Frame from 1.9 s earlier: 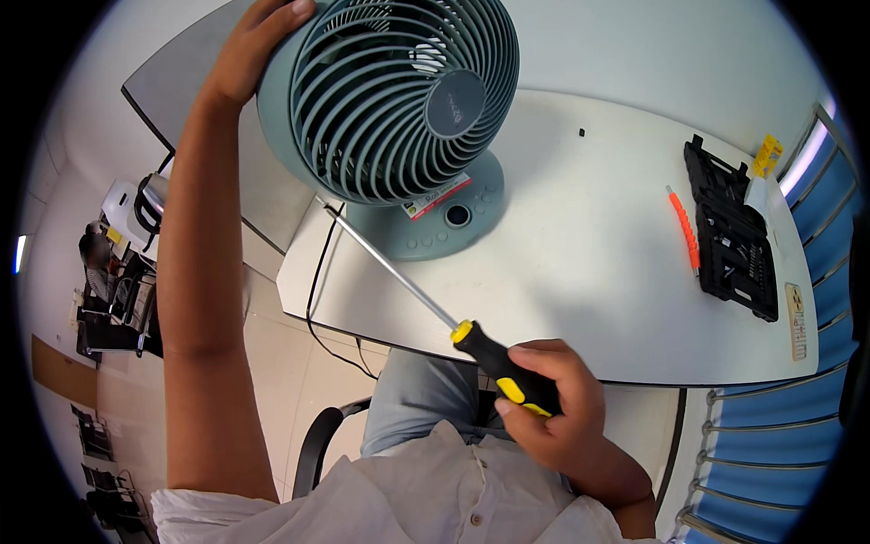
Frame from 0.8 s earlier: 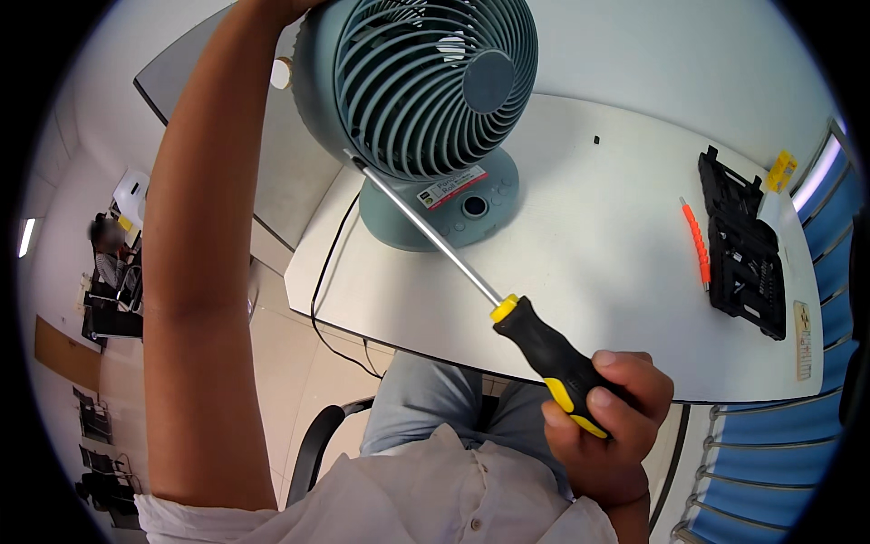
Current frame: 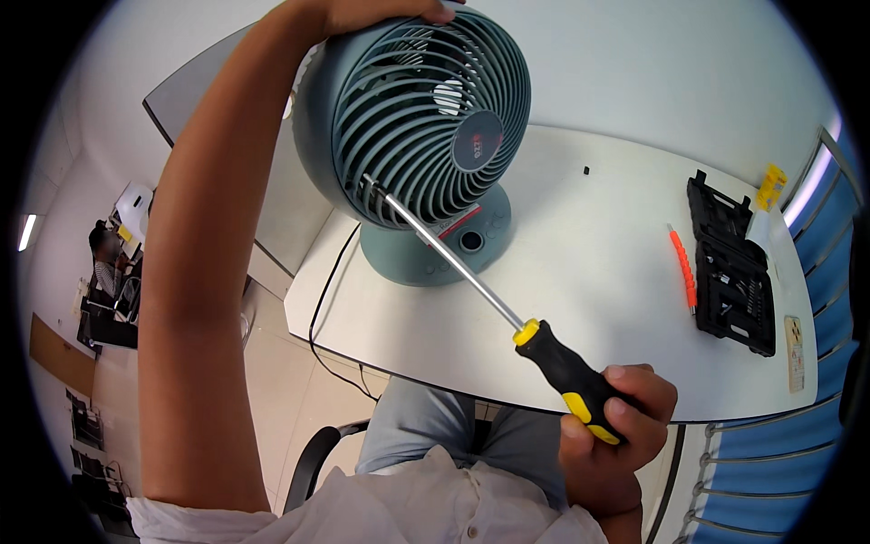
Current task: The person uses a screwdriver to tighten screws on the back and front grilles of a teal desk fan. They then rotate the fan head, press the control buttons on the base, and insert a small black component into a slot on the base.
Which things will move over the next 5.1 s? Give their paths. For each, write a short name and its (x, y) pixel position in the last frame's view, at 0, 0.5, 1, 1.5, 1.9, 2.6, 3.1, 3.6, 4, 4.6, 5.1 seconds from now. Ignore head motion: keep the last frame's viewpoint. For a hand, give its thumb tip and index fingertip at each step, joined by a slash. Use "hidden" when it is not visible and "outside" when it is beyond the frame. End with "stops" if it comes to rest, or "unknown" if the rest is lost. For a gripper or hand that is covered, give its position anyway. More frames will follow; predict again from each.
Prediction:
black and yellow screwdriver: (529, 335) (514, 321) (549, 325) (499, 289) (481, 231) (384, 211) (377, 212) (379, 200) (367, 192) (371, 198) (364, 201)
teal desk fan: (416, 140) (424, 140) (435, 135) (429, 137) stops
left hand: (450, 22)/(451, 5) (492, 17)/(484, 13) (522, 30)/(499, 26) (491, 26)/(493, 14) (405, 2)/(432, 3) outside/(431, 1) (404, 1)/(431, 4) (404, 2)/(430, 4) outside/(432, 0) (396, 3)/(424, 1) (398, 3)/(425, 6)
right hand: (548, 414)/(604, 409) (536, 408)/(595, 397) (560, 415)/(631, 409) (536, 403)/(610, 388) (528, 383)/(615, 363) (451, 354)/(463, 339) (443, 367)/(447, 349) (446, 345)/(443, 321) (434, 325)/(415, 299) (425, 329)/(415, 300) (437, 346)/(424, 291)

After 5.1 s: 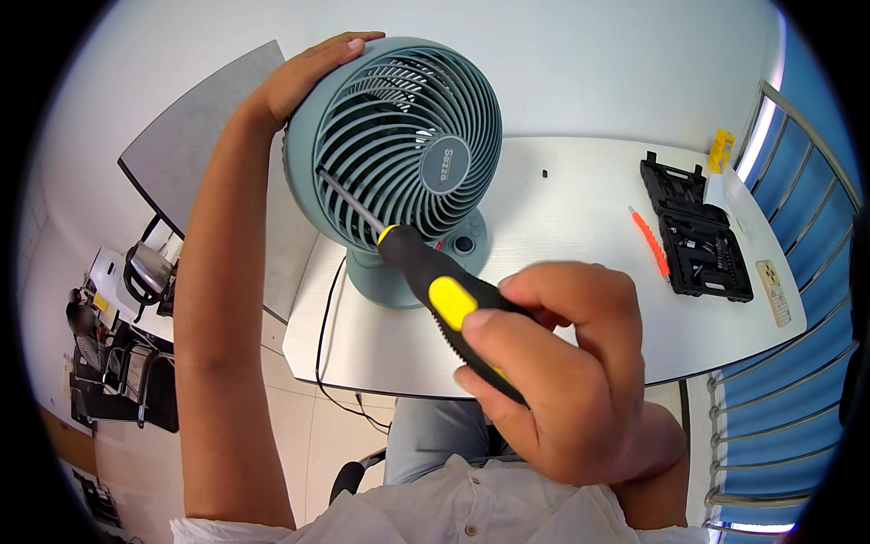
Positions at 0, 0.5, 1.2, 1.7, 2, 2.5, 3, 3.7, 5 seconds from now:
black and yellow screwdriver: (394, 241) (404, 238) (420, 235) (420, 233) (428, 228) (429, 223) (418, 223) (402, 237) (399, 239)
right hand: (473, 352)/(475, 305) (477, 352)/(516, 291) (484, 336)/(525, 261) (501, 336)/(530, 245) (500, 323)/(534, 246) (495, 313)/(539, 234) (499, 328)/(530, 255) (486, 355)/(517, 275) (471, 364)/(514, 294)

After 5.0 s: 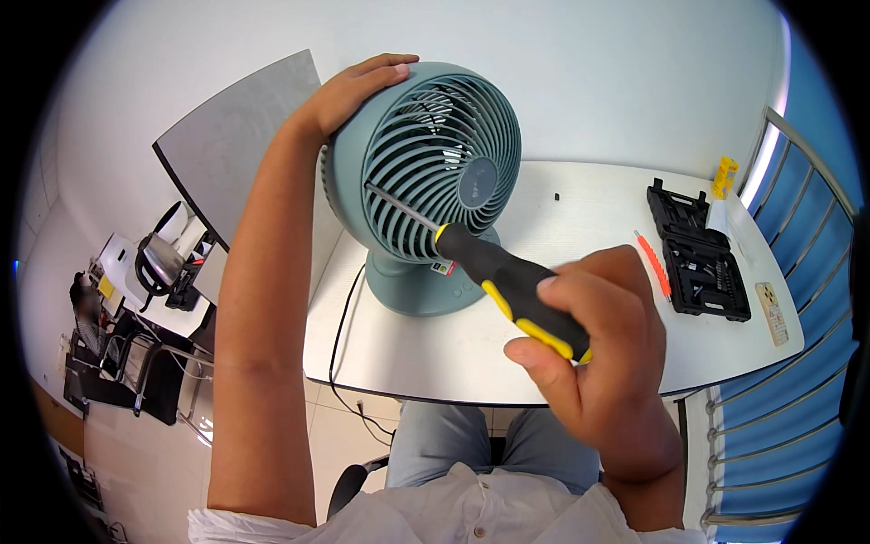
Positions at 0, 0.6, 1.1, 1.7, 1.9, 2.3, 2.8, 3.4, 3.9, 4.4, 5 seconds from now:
black and yellow screwdriver: (449, 239) (455, 239) (467, 245) (468, 252) (461, 244) (466, 229) (462, 232) (456, 237) (462, 227) stops
right hand: (501, 351)/(543, 288) (510, 332)/(539, 280) (519, 330)/(554, 297) (513, 345)/(536, 320) (502, 332)/(525, 306) (512, 320)/(543, 257) (513, 324)/(564, 243) (516, 323)/(554, 274) (532, 307)/(576, 254) (516, 311)/(570, 251) (523, 301)/(566, 248)

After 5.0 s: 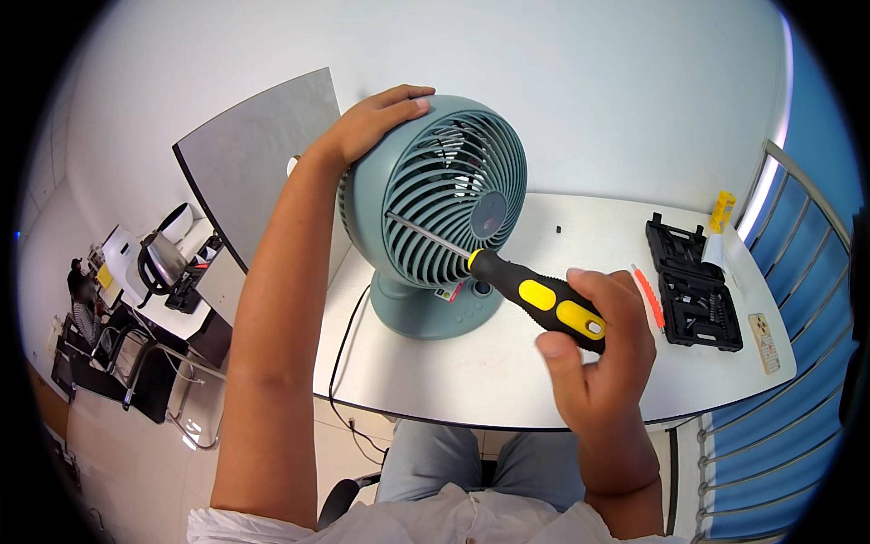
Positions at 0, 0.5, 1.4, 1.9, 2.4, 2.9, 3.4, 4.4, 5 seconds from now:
black and yellow screwdriver: (478, 262) (477, 269) (484, 271) (503, 277) (515, 280) (517, 288) (511, 290) (494, 293) (497, 298)
left hand: (427, 105)/(432, 95) (427, 105)/(430, 96) (432, 107)/(432, 97) (429, 112)/(425, 98) (430, 116)/(421, 99) (426, 119)/(416, 98) (418, 115)/(414, 97) stops
right hand: (525, 330)/(567, 285) (519, 341)/(560, 288) (534, 333)/(570, 294) (567, 318)/(591, 293) (582, 311)/(594, 297) (576, 335)/(596, 302) (573, 352)/(592, 309) (567, 370)/(578, 318) (569, 367)/(580, 323)

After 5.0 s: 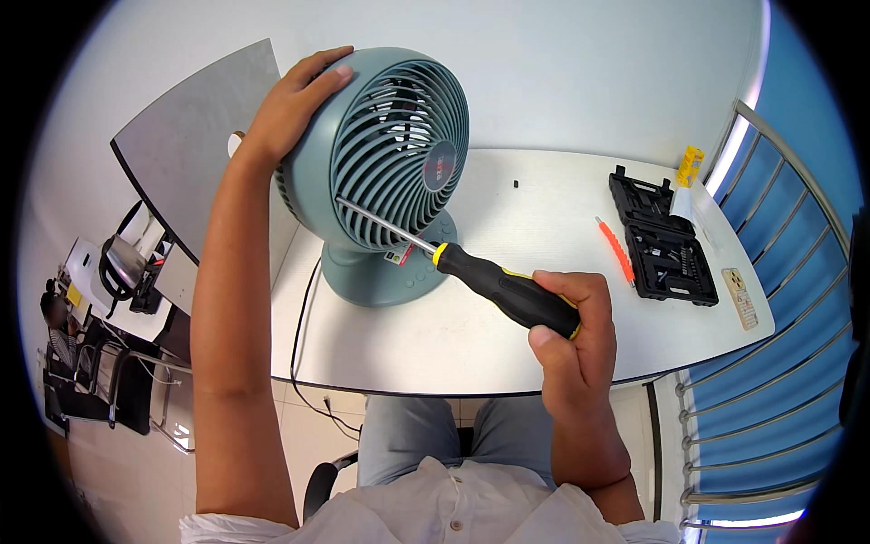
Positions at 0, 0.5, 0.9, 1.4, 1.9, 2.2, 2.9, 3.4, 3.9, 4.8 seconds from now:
black and yellow screwdriver: (443, 256) (447, 257) (446, 262) (461, 264) (464, 262) (452, 260) (639, 206) (524, 200) (530, 200) (517, 221)
left hand: (346, 72)/(350, 56) (346, 73)/(350, 56) (348, 74)/(349, 57) (352, 78)/(347, 56) (349, 80)/(345, 57) (344, 77)/(342, 57) (319, 78)/(335, 59) (295, 98)/(315, 66) (296, 115)/(303, 78) (296, 113)/(304, 80)
right hand: (532, 329)/(540, 279) (538, 327)/(540, 283) (536, 337)/(542, 289) (553, 330)/(552, 284) (555, 332)/(557, 281) (525, 331)/(553, 279) (690, 261)/(684, 242) (549, 219)/(546, 219) (546, 225)/(543, 220) (535, 249)/(541, 230)

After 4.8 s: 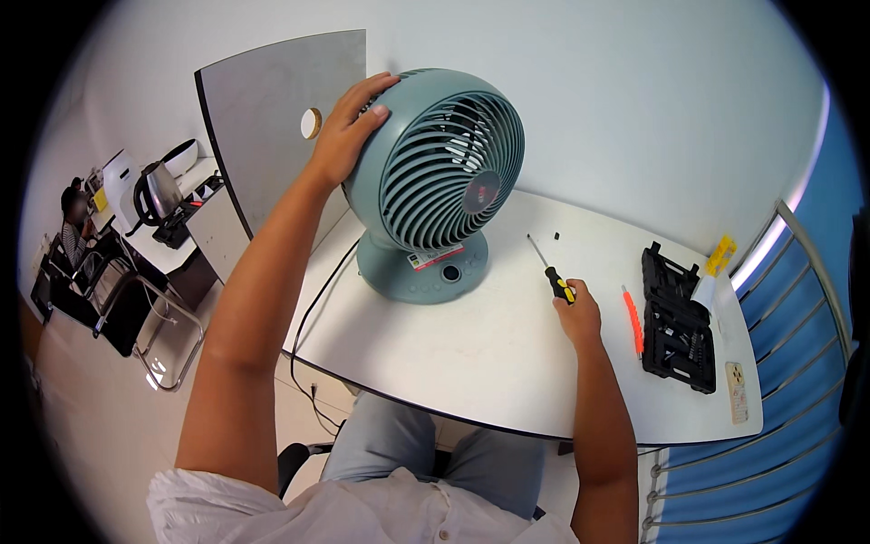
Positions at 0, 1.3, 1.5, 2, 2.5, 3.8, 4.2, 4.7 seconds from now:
left hand: (384, 110)/(397, 81) (371, 242)/(361, 222) (374, 249)/(365, 232) (420, 281)/(424, 257) (430, 299)/(436, 275) (434, 285)/(430, 264) (429, 280)/(424, 263) (435, 285)/(429, 263)

